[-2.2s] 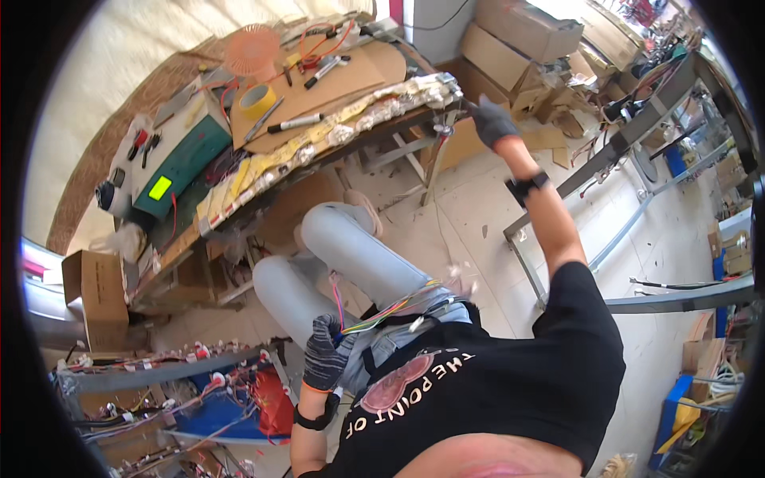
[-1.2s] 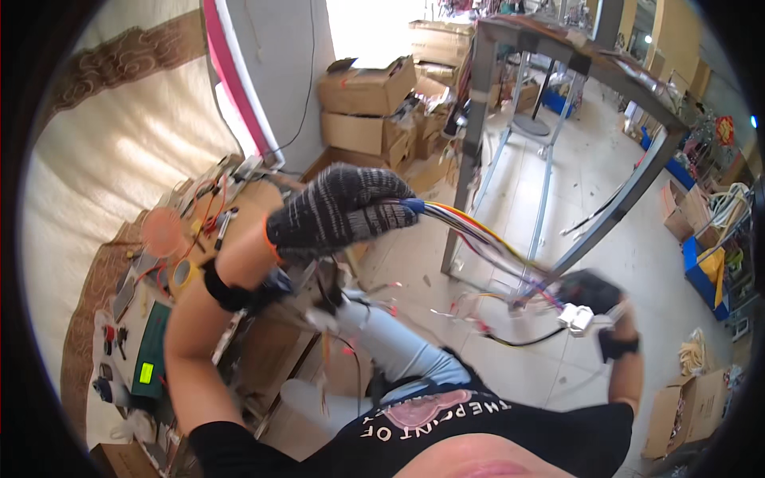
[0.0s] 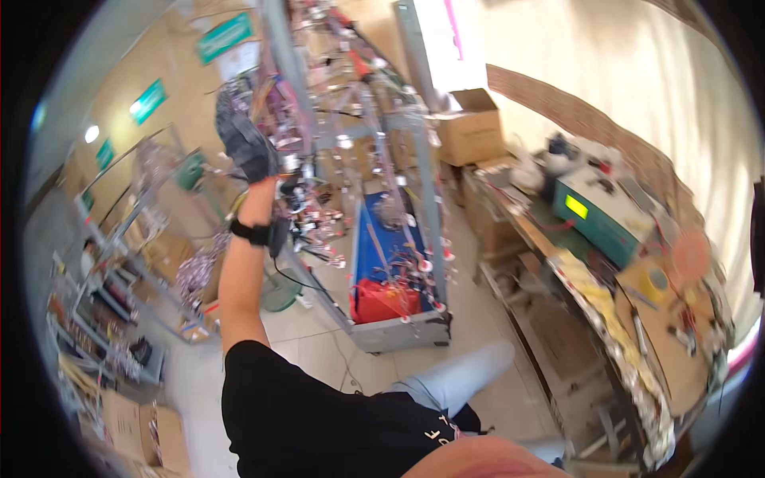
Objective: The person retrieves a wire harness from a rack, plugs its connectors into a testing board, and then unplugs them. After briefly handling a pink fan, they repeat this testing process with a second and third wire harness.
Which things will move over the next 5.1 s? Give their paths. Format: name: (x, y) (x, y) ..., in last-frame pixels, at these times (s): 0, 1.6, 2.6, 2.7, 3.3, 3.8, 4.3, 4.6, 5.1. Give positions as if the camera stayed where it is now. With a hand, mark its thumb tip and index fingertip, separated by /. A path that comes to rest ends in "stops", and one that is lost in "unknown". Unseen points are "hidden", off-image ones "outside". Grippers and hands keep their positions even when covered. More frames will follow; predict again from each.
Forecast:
multicolored wire harness: (277, 119) (553, 380) (535, 326) (536, 331) (473, 420) (455, 416) (454, 376) (444, 340) (474, 321)
left hand: (275, 122)/(265, 102) (519, 394)/(528, 381) (493, 255)/(501, 253) (483, 265)/(490, 261) (451, 359)/(462, 341) (479, 338)/(477, 346) (471, 321)/(483, 322) (452, 321)/(469, 314) (461, 341)/(475, 329)
right hand: (530, 442)/(535, 433) (571, 385)/(570, 368) (612, 431)/(615, 411) (616, 462)/(625, 441) unknown

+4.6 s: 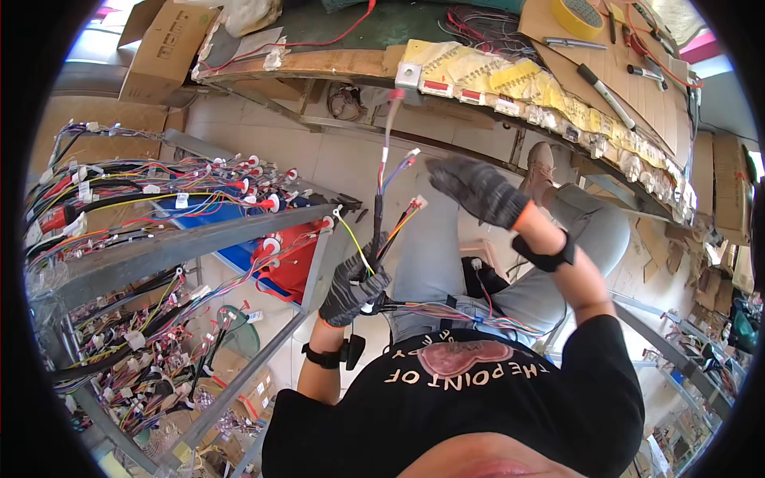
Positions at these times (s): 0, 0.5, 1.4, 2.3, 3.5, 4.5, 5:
multicolored wire harness: (400, 305) (402, 250) (403, 256) (436, 219) (438, 222) (444, 222) (442, 237)
left hand: (381, 276)/(383, 239) (408, 269)/(406, 240) (399, 235)/(409, 238) (432, 201)/(439, 206) (433, 204)/(441, 211) (437, 201)/(447, 208) (441, 204)/(451, 209)
right hand: (443, 183)/(433, 169) (442, 126)/(422, 114) (457, 131)/(451, 125) (440, 153)/(444, 125) (458, 122)/(452, 122) (495, 128)/(478, 130) (496, 158)/(500, 136)

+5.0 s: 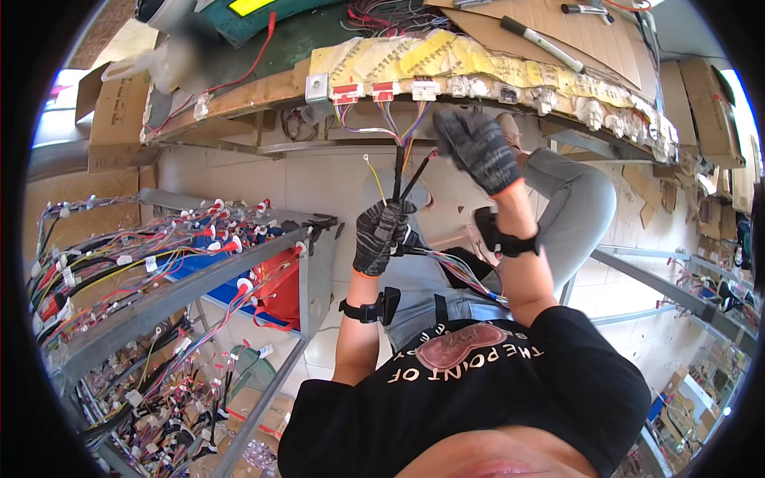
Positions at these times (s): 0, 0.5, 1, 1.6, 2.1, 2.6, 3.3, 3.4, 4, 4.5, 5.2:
multicolored wire harness: (406, 239) (413, 233) (429, 220) (432, 218) (437, 221) (435, 211) (443, 201) (443, 202) (444, 186) stops
pink desk fan: hidden hidden hidden hidden hidden hidden hidden hidden outside outside (535, 27)
left hand: (397, 206)/(410, 208) (406, 206)/(418, 188) (446, 184)/(450, 178) (446, 184)/(450, 188) (450, 183)/(460, 181) (446, 183)/(456, 177) (311, 191)/(290, 175) (285, 192)/(262, 169) unknown
right hand: (443, 145)/(441, 121) (462, 140)/(457, 127) (455, 120)/(443, 118) (454, 120)/(440, 121) (471, 120)/(466, 112) (488, 123)/(479, 120) (496, 117)/(485, 123) (495, 118)/(483, 122) (523, 133)/(519, 127) (690, 192)/(687, 172) (598, 79)/(607, 3)

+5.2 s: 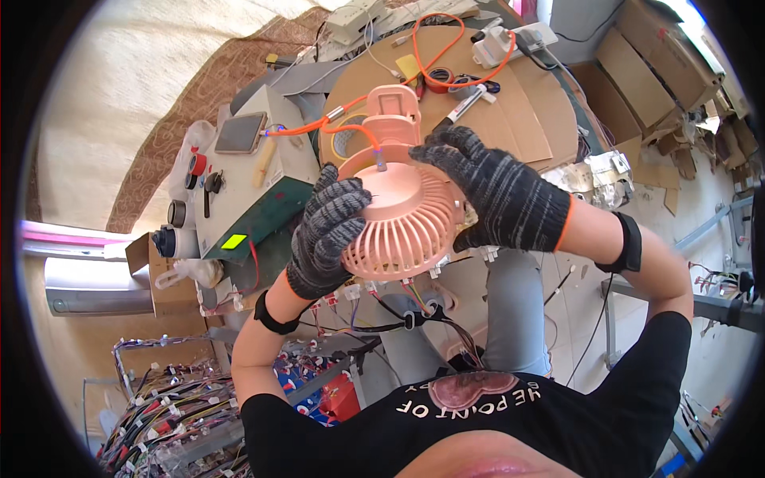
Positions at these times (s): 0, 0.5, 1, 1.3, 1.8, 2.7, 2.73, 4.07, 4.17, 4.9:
multicolored wire harness: (421, 317) (421, 317) (421, 317) (421, 317) (421, 317) (421, 317) (421, 317) (471, 367) (470, 355) (455, 293)
pink desk fan: (394, 209) (390, 195) (327, 54) (332, 53) (349, 50) (349, 64) (349, 65) hidden hidden hidden
left hand: (361, 232)/(359, 223) (357, 210)/(347, 191) (312, 58)/(295, 40) (303, 51)/(312, 42) (328, 48)/(327, 31) (328, 73)/(321, 42) (327, 77)/(318, 43) (466, 397)/(460, 395) (465, 390)/(465, 382) (474, 336)/(479, 327)
right hand: (459, 229)/(422, 149) (440, 212)/(398, 142) (471, 161)/(456, 109) (479, 153)/(465, 120) (494, 151)/(484, 122) (515, 194)/(500, 168) (520, 203)/(505, 177) (484, 336)/(461, 339) (482, 301)/(473, 297) (442, 275)/(443, 269)

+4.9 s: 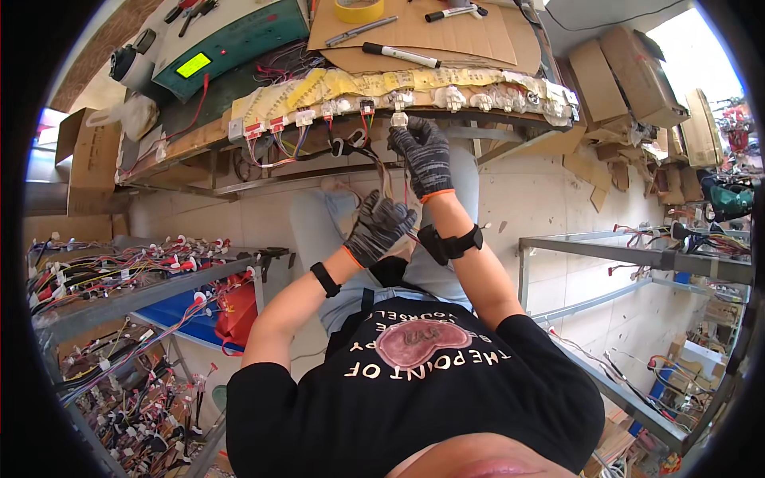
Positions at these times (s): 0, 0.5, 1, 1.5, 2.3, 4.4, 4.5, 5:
multicolored wire harness: (385, 185) (390, 164) (384, 178) (401, 199) (426, 208) (391, 184) (393, 181) (386, 174)
left hand: (403, 223)/(411, 211) (446, 265)/(455, 250) (434, 223)/(435, 210) (414, 216)/(411, 214) (436, 204)/(435, 184) (471, 201)/(458, 193) (470, 202)/(462, 194) (476, 180)/(478, 171)
right hand: (393, 128)/(395, 125) (397, 122)/(401, 124) (456, 270)/(444, 238) (384, 269)/(384, 260) (464, 147)/(450, 142) (455, 234)/(454, 220) (490, 199)/(493, 193) (497, 142)/(505, 132)

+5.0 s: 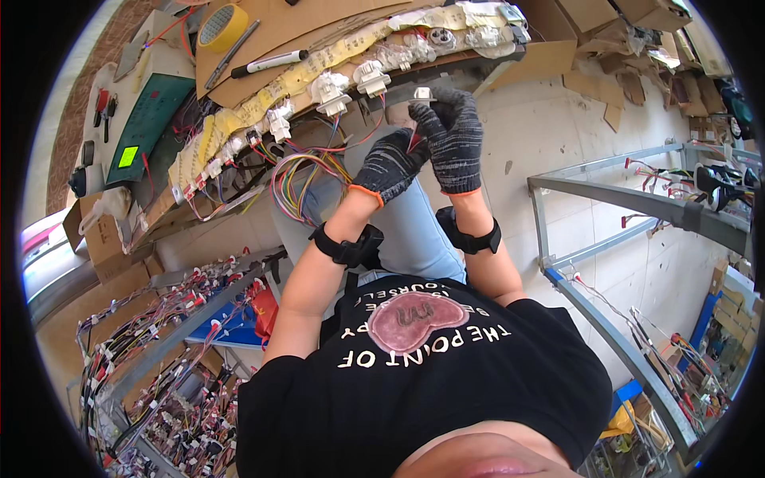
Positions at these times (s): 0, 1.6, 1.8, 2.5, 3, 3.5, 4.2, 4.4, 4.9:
multicolored wire harness: (320, 179) (414, 217) (416, 218) (406, 186) (404, 200) (400, 163) (395, 162) (393, 160) (391, 153)
left hand: (419, 155)/(423, 141) (485, 201)/(511, 175) (505, 178)/(515, 164) (484, 187)/(491, 155) (490, 227)/(492, 214) (456, 171)/(465, 171) (453, 162)/(462, 155) (454, 167)/(454, 147) (459, 170)/(458, 151)
right hand: (419, 109)/(428, 92) (426, 259)/(420, 247) (477, 245)/(440, 242) (551, 137)/(521, 133) (513, 116)/(496, 115) (534, 68)/(518, 70) (507, 97)/(497, 87) (498, 76)/(485, 71) (500, 58)/(487, 66)

